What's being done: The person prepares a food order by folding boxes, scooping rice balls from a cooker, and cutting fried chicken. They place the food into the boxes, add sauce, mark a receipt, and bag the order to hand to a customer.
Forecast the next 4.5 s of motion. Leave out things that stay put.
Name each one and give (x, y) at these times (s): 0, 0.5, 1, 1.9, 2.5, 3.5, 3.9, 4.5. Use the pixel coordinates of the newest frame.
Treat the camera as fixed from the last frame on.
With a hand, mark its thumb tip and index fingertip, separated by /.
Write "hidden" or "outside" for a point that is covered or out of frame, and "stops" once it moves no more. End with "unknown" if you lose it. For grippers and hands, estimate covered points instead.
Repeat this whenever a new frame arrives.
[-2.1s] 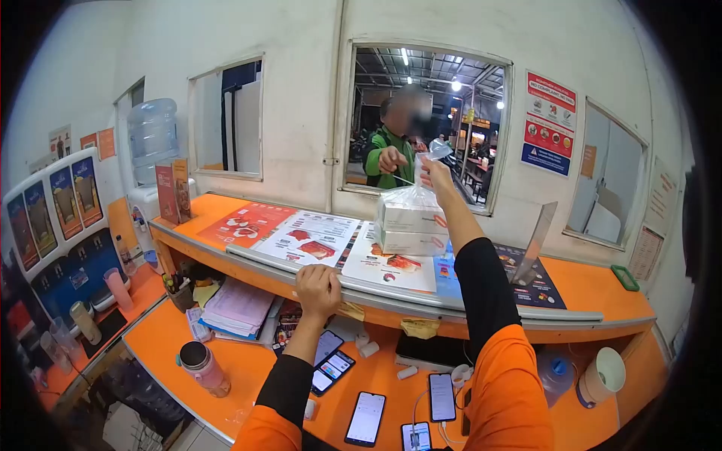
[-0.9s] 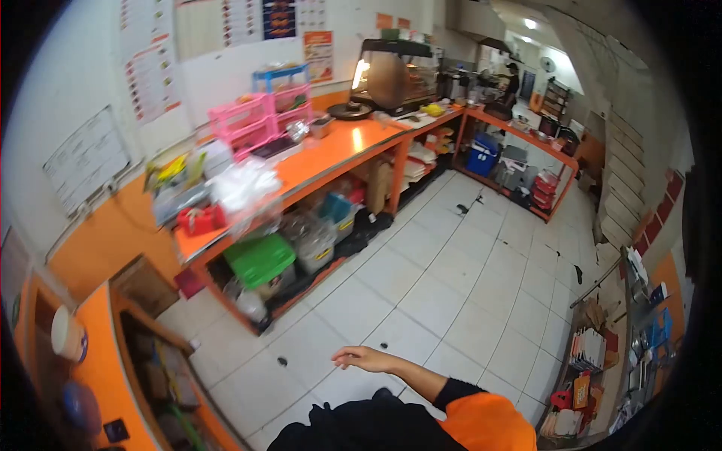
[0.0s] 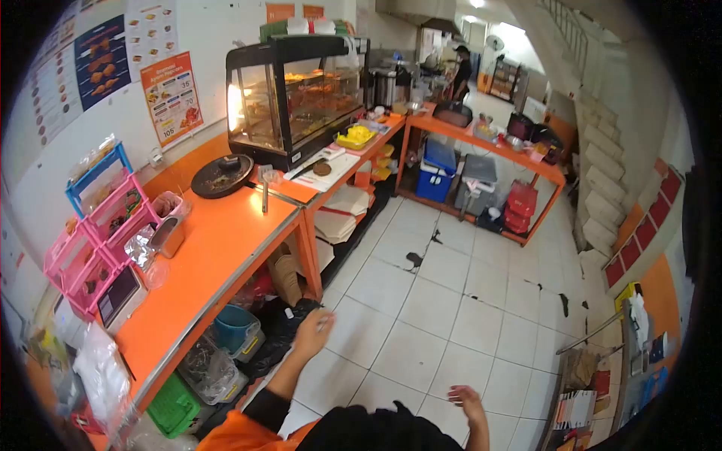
left hand: (330, 322)/(329, 316) (298, 189)/(293, 192) (284, 155)/(285, 159) (355, 115)/(352, 111) (367, 109)/(367, 106) (379, 96)/(375, 95) (401, 179)/(400, 183) (374, 202)/(370, 204)
right hand: (459, 388)/(452, 389) (438, 202)/(435, 207) (354, 138)/(351, 138) (352, 111)/(344, 113) (368, 92)/(353, 92) (408, 95)/(407, 94) (390, 195)/(389, 198) (375, 208)/(373, 210)

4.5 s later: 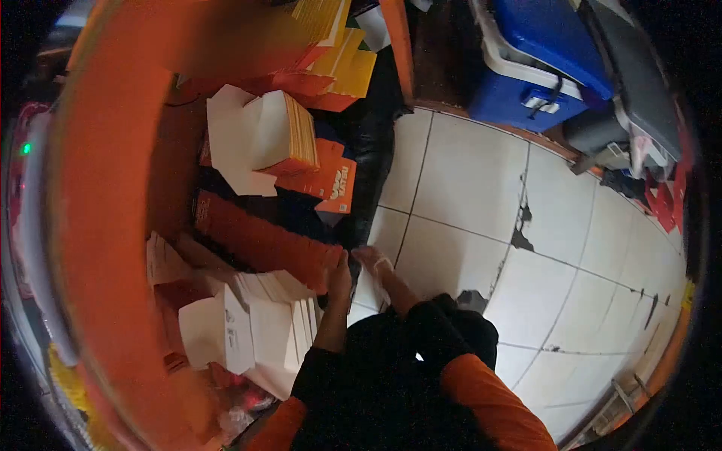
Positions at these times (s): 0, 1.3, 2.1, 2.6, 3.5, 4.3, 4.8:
stack of blue and orange takeaway boxes: (271, 231) (369, 331) hidden hidden hidden hidden hidden
left hand: (343, 253)/(335, 251) (398, 350)/(371, 320) unknown
right hand: (353, 252)/(352, 249) (390, 356)/(386, 343) unknown

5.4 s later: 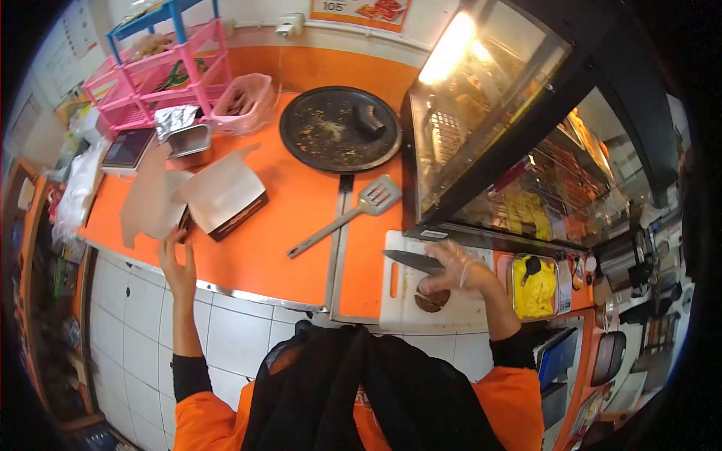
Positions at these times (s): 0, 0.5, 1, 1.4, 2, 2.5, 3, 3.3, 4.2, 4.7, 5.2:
blue and orange takeaway box: (226, 197) (226, 193) (229, 221) (218, 221) (224, 223) stops
brown grilled patty: (431, 298) (427, 291) (331, 221) (239, 217) (235, 224) stops
rice cooker lid: (640, 246) (640, 246) (640, 246) (640, 246) (640, 246) (640, 246) (640, 246) (642, 247) (657, 219) (660, 226) hidden
wrapped white rice ball: hidden hidden hidden hidden hidden hidden hidden hidden (623, 238) (638, 258) (635, 286)
wrapped white rice ball: hidden hidden hidden hidden hidden hidden hidden hidden (621, 251) (638, 256) (632, 278)
left hand: (187, 240)/(183, 231) (231, 229)/(226, 218) (236, 257)/(237, 247) (240, 258)/(240, 247) (377, 298)/(374, 292) (573, 296)/(576, 286) (641, 282)/(644, 280) (648, 267)/(650, 265) (627, 243)/(620, 236) (641, 261)/(639, 261) unknown
right hand: (423, 292)/(426, 248) (422, 304)/(436, 277) (319, 240)/(320, 218) (233, 227)/(230, 201) (510, 342)/(512, 331) (605, 320)/(608, 315) (642, 280)/(650, 274) (648, 274)/(653, 270) (676, 238)/(676, 233) (680, 240)/(679, 235) unknown

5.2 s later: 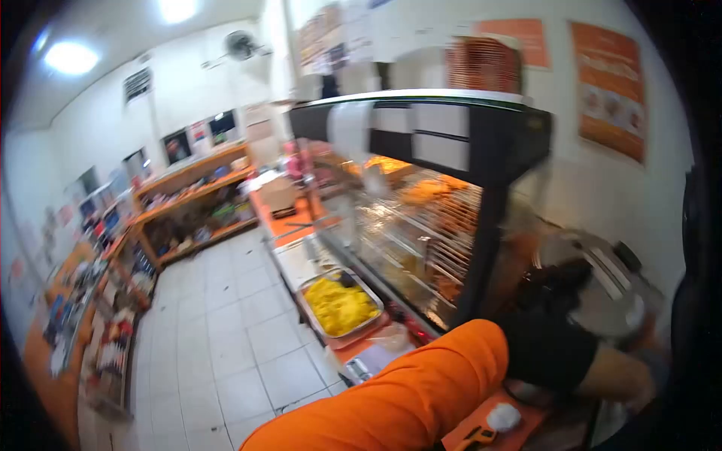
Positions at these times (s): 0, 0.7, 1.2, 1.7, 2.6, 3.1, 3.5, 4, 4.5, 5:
wrapped white rice ball: outside (206, 259) (253, 220) (244, 193) (278, 194) (276, 194) hidden hidden hidden hidden
wrapped white rice ball: (502, 437) (251, 270) (274, 224) (282, 198) (288, 224) (277, 204) hidden hidden hidden hidden

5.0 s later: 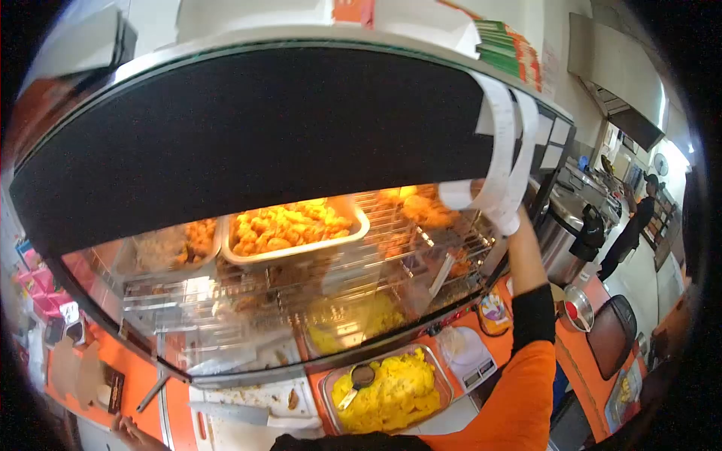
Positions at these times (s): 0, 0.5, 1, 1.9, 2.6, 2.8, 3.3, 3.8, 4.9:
fried chicken cutlet: hidden (254, 420) (217, 427) stops
white-handled kitchen knife: (250, 415) (250, 415) (248, 411) (247, 439) (258, 431) (250, 429) (255, 422) (257, 419) (252, 411)
left hand: (124, 420)/(121, 417) (134, 417)/(133, 414) outside (175, 398)/(174, 393) (179, 394)/(177, 390) (169, 388)/(167, 386) (178, 383)/(175, 381) (176, 381)/(174, 379) (182, 378)/(177, 376)
right hand: (498, 184)/(489, 177) (262, 433)/(253, 415) (273, 435)/(268, 417) outside/(258, 438) (250, 444)/(266, 429) (238, 440)/(258, 426) (240, 433)/(257, 421) (235, 426)/(250, 412) (232, 424)/(253, 413)

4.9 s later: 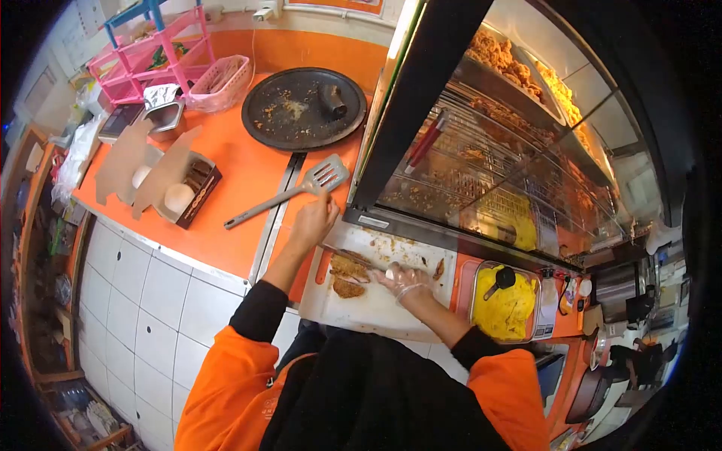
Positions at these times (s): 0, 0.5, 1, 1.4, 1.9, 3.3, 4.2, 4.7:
blue and orange takeaway box: (130, 167) (130, 167) (130, 167) (127, 174) (136, 180) (150, 201) stops
fried chicken cutlet: (349, 274) (349, 274) (344, 248) (124, 152) (112, 152) hidden hidden hidden
white-handled kitchen knife: (363, 263) (362, 233) stops
small black scoop: (503, 278) (503, 278) hidden hidden hidden (533, 289) (534, 299) (536, 301)
white paper receipt: hidden hidden hidden hidden hidden (679, 208) (679, 208) (663, 215)
left hand: (335, 202)/(328, 198) (230, 245)/(234, 249) (114, 225)/(113, 224) (127, 202)/(119, 198) (130, 214)/(125, 205) (479, 323)/(484, 298) (645, 276)/(658, 251) (671, 252)/(679, 232)
right hand: (376, 276)/(395, 269) (381, 273)/(395, 243) (329, 260)/(331, 230) (129, 164)/(124, 143) (119, 139)/(125, 129) (520, 299)/(539, 290) (540, 299)/(522, 300) (546, 300)/(534, 319)

